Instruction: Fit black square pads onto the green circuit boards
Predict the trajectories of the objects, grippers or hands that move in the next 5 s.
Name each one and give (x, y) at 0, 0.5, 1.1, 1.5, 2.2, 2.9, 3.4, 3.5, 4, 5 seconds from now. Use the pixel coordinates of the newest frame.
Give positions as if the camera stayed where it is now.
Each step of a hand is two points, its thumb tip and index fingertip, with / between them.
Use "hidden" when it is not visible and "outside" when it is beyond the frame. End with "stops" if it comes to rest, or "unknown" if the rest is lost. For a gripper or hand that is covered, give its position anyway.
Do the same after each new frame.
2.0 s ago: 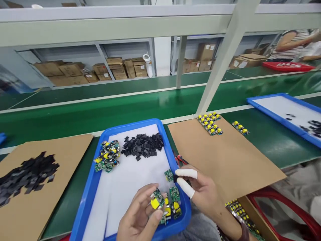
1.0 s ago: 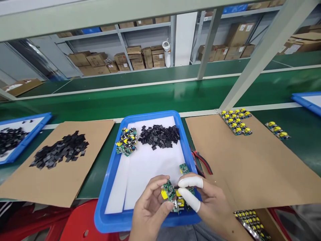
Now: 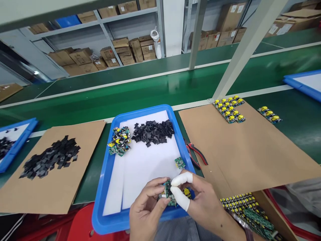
left hand: (167, 197)/(165, 191) (169, 197)/(167, 193) (167, 198)/(167, 194) (168, 197)/(172, 194) (167, 198)/(167, 185) (166, 198)/(163, 191) (166, 201)/(166, 195) (167, 201)/(166, 194) (168, 200)/(167, 192) (168, 200)/(168, 190)
right hand: (175, 189)/(171, 190) (175, 188)/(172, 187) (175, 190)/(171, 190) (171, 187)/(172, 189) (172, 191)/(171, 188) (170, 197)/(170, 195) (173, 196)/(171, 200) (174, 195)/(173, 201) (179, 195)/(184, 203) (178, 193)/(176, 203)

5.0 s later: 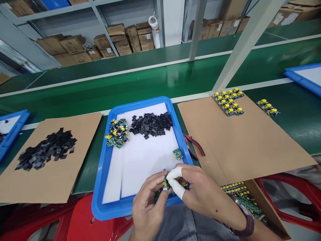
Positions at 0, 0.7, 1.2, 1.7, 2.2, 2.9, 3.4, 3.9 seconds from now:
left hand: (165, 189)/(165, 179) (163, 187)/(160, 176) (161, 188)/(158, 177) (163, 187)/(158, 173) (166, 191)/(167, 177) (165, 190)/(163, 177) (166, 190)/(164, 179) (171, 190)/(166, 177)
right hand: (174, 182)/(173, 191) (175, 192)/(161, 184) (178, 192)/(160, 191) (172, 189)/(159, 178) (168, 189)/(169, 180) (166, 188)/(169, 176) (167, 186)/(172, 181) (167, 184)/(174, 180)

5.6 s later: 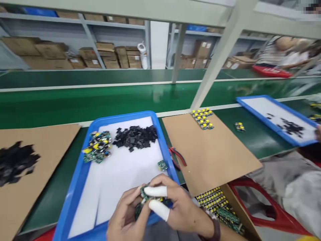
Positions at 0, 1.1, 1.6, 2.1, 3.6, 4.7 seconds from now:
green circuit board with yellow transformer: (144, 194) (97, 147) hidden hidden hidden hidden
green circuit board with yellow transformer: (138, 211) (138, 211) (138, 211) (126, 225) hidden hidden
left hand: (150, 201)/(144, 190) (95, 143)/(96, 140) (142, 228)/(143, 205) (134, 230)/(140, 211) (146, 198)/(144, 198) (150, 201)/(152, 200)

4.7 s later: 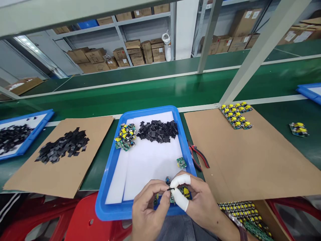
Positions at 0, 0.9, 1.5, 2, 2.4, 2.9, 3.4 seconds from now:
green circuit board with yellow transformer: hidden (151, 184) (164, 183) (165, 184) (165, 186) stops
black square pad: (171, 189) (175, 183) (168, 183) (165, 184) stops
left hand: (167, 192)/(170, 192) (154, 192)/(154, 177) (164, 194)/(160, 174) (164, 194)/(161, 176) (164, 196)/(164, 180) (165, 196)/(166, 180) (162, 193)/(162, 179)
right hand: (174, 191)/(169, 190) (182, 185)/(177, 180) (173, 186)/(168, 181) (173, 188)/(164, 184) (172, 191)/(165, 193) (173, 189)/(170, 197) (168, 190)/(165, 181)

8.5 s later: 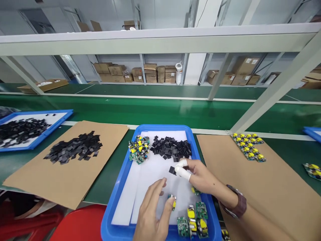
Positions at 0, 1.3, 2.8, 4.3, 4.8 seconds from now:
green circuit board with yellow transformer: (173, 202) hidden (178, 208) (184, 204) (183, 209)
black square pad: (173, 171) (194, 200) (187, 205) (187, 203) (184, 204)
left hand: (168, 199)/(166, 180) (190, 202)/(189, 198) (173, 199)/(181, 195) (188, 218)/(184, 196) (185, 217)/(184, 195)
right hand: (175, 167)/(175, 175) (200, 205)/(198, 201) (193, 209)/(191, 203) (195, 215)/(189, 200) (192, 220)/(185, 203)

